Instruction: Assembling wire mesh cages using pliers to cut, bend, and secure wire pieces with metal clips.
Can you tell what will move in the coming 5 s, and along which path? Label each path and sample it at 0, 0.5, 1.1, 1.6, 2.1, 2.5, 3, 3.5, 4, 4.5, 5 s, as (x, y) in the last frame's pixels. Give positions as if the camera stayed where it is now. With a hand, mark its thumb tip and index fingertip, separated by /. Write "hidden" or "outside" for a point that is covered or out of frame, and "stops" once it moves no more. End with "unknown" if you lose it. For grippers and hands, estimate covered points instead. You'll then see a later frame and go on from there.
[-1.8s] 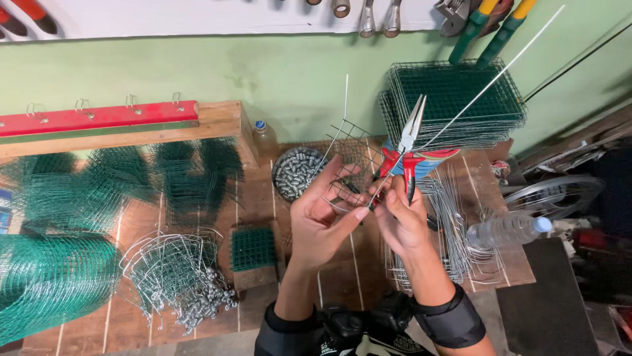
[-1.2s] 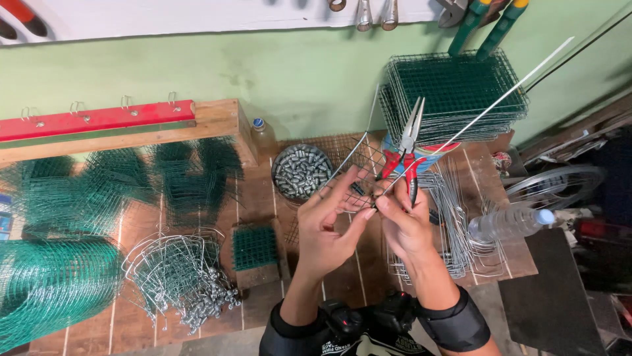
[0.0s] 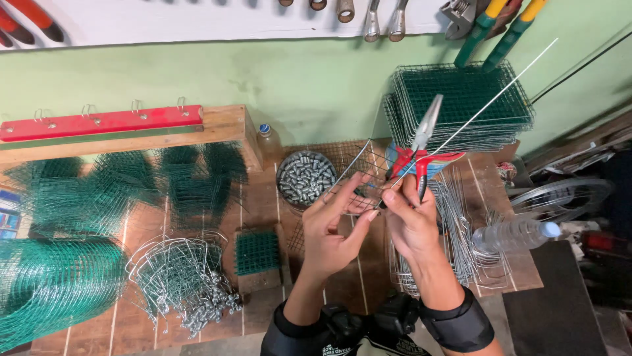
red-handled needle-nose pliers: (416, 153) (420, 152) (421, 155) (399, 211) (391, 216) (388, 217) (387, 216) (388, 221) (390, 222) stops
small mesh panel with bent wire frame: (365, 178) (359, 172) (360, 174) (333, 163) (336, 166) (336, 169) (339, 166) (352, 180) (343, 171) (342, 170) (363, 189)
left hand: (370, 213)/(357, 174) (367, 216)/(344, 165) (373, 208)/(363, 171) (344, 190)/(321, 155) (346, 192)/(326, 159) (343, 193)/(327, 162) (347, 193)/(329, 161) (351, 192)/(351, 175) (349, 197)/(331, 164) (350, 197)/(330, 165) (356, 200)/(367, 187)
right hand: (389, 195)/(411, 203) (401, 194)/(414, 202) (390, 188)/(406, 205) (397, 238)/(394, 230) (393, 239)/(393, 238) (392, 239)/(385, 235) (390, 238)/(384, 239) (396, 237)/(389, 253) (398, 244)/(387, 247) (400, 242)/(392, 252) (402, 242)/(411, 257)

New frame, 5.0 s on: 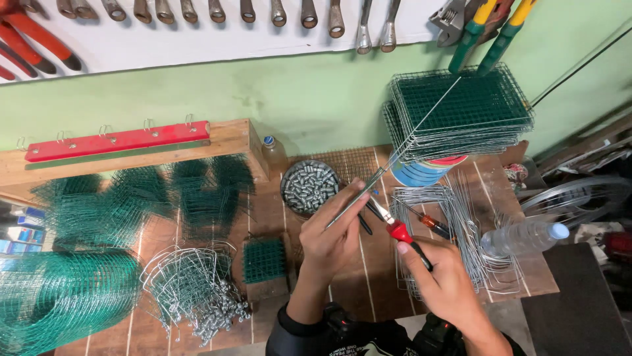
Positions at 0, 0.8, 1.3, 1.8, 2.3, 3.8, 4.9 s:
red-handled needle-nose pliers: (396, 227) (412, 226) (414, 234) (416, 235) (409, 240) (395, 239) (417, 234)
small mesh panel with bent wire frame: (359, 194) (352, 198) (362, 205) (363, 206) (364, 208) (332, 212) (365, 205)
left hand: (354, 206)/(363, 192) (361, 234)/(350, 179) (366, 245)/(358, 188) (367, 238)/(352, 197) (364, 233)/(349, 210) (335, 237)/(325, 184) (380, 229)/(354, 193)
right hand: (402, 247)/(413, 262) (401, 253)/(418, 233) (407, 258)/(412, 236) (404, 250)/(415, 238) (396, 253)/(405, 246) (382, 264)/(407, 250) (416, 253)/(415, 240)

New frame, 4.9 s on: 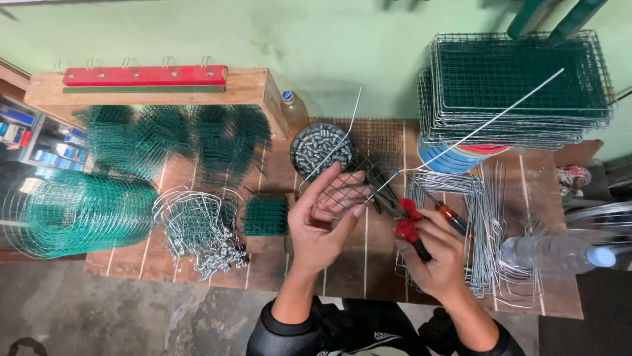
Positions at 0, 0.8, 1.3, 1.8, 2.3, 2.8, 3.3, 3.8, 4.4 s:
red-handled needle-nose pliers: (406, 222) (393, 215) (391, 211) (398, 205) (429, 136) (403, 132) (407, 126) stops
small mesh panel with bent wire frame: (348, 180) (336, 170) (336, 159) (334, 148) (346, 150) (343, 153) (337, 149) (340, 155) (336, 155)
left hand: (358, 209)/(338, 165) (342, 192)/(331, 153) (340, 192)/(331, 143) (335, 178)/(322, 125) (346, 182)/(334, 133) (348, 178)/(335, 135) (344, 175)/(327, 136) (343, 182)/(331, 141) (340, 183)/(322, 145)
right hand: (400, 241)/(402, 227) (390, 236)/(390, 229) (386, 232)/(390, 226) (391, 222)/(394, 213) (393, 176)/(413, 191) (380, 174)/(384, 178) (384, 159)/(379, 152) (384, 172)/(389, 175) (381, 158)/(384, 170)

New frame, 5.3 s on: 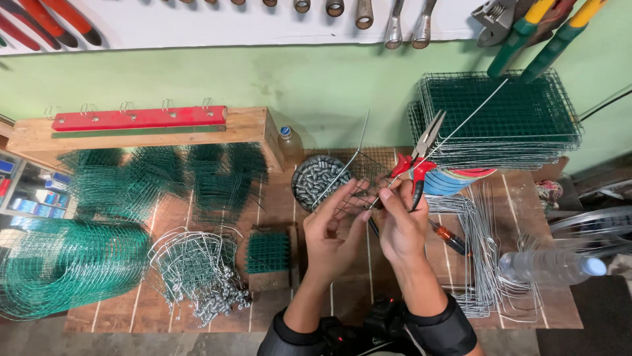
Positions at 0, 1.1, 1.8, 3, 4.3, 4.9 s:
red-handled needle-nose pliers: (416, 160) (423, 169) (437, 164) (430, 172) (416, 173) (418, 176)
small mesh panel with bent wire frame: (359, 188) (369, 196) (379, 210) (375, 192) (368, 188) (370, 195)
left hand: (368, 213)/(354, 180) (345, 213)/(337, 205) (371, 241)/(372, 209) (385, 222)/(369, 193) (373, 217)/(365, 194) (379, 224)/(371, 202)
right hand: (386, 194)/(405, 205) (398, 203)/(419, 213) (407, 198)/(432, 213) (398, 215)/(420, 223) (396, 211)/(417, 218) (397, 217)/(413, 224)

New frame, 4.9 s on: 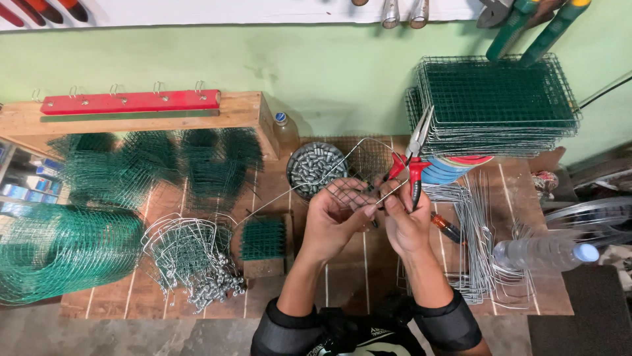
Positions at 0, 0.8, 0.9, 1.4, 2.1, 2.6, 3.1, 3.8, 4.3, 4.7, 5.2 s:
red-handled needle-nose pliers: (410, 159) (408, 159) (405, 159) (402, 158) (390, 214) (392, 214) (390, 214) (389, 220) (396, 215) (398, 219) (404, 229)
small mesh panel with bent wire frame: (362, 178) (361, 173) (361, 173) (362, 173) (337, 163) (333, 161) (332, 162) (336, 169) (345, 185) (353, 198) (353, 202)
left hand: (370, 207)/(363, 185) (364, 206)/(360, 186) (366, 206)/(363, 187) (365, 206)/(365, 185) (343, 191)/(341, 170) (339, 192)/(339, 181) (339, 191)/(337, 171) (341, 198)/(337, 181) (345, 226)/(344, 196) (347, 242)/(351, 219) (348, 240)/(354, 217)
right hand: (388, 200)/(405, 207) (385, 203)/(404, 207) (384, 203)/(404, 206) (380, 192)/(396, 200) (389, 240)/(384, 229) (387, 240)/(387, 231) (391, 238)/(390, 235) (383, 244)/(386, 232) (386, 242)/(395, 221) (387, 247)/(398, 221) (396, 237)/(406, 227)

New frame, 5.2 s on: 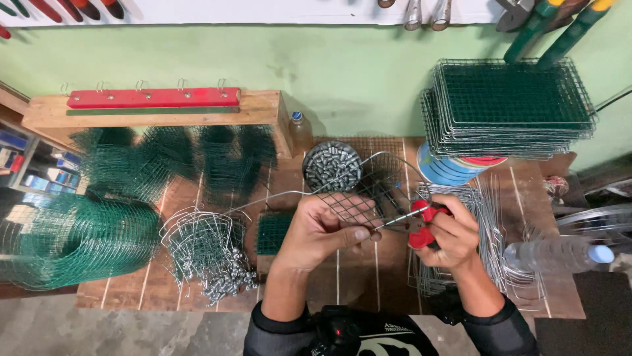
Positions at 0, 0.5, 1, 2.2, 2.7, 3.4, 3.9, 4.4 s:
red-handled needle-nose pliers: (419, 224) (430, 227) (446, 231) (427, 246) (413, 238) (414, 163) (433, 169) (455, 160)
small mesh panel with bent wire frame: (370, 194) (377, 191) (398, 187) (381, 213) (372, 202) (350, 159) (374, 169) (388, 160)
left hand: (364, 232)/(370, 209) (378, 227)/(379, 203) (408, 212)/(404, 192) (374, 253)/(381, 203) (346, 234)/(356, 182) (350, 198)/(333, 145) (374, 197)/(354, 146) (395, 196)/(358, 147)
right hand: (411, 232)/(421, 222) (417, 237)/(435, 228) (437, 247)/(445, 237) (416, 264)/(445, 252) (407, 240)/(417, 234) (385, 206)/(401, 220) (387, 191)/(405, 209) (407, 186)/(426, 206)

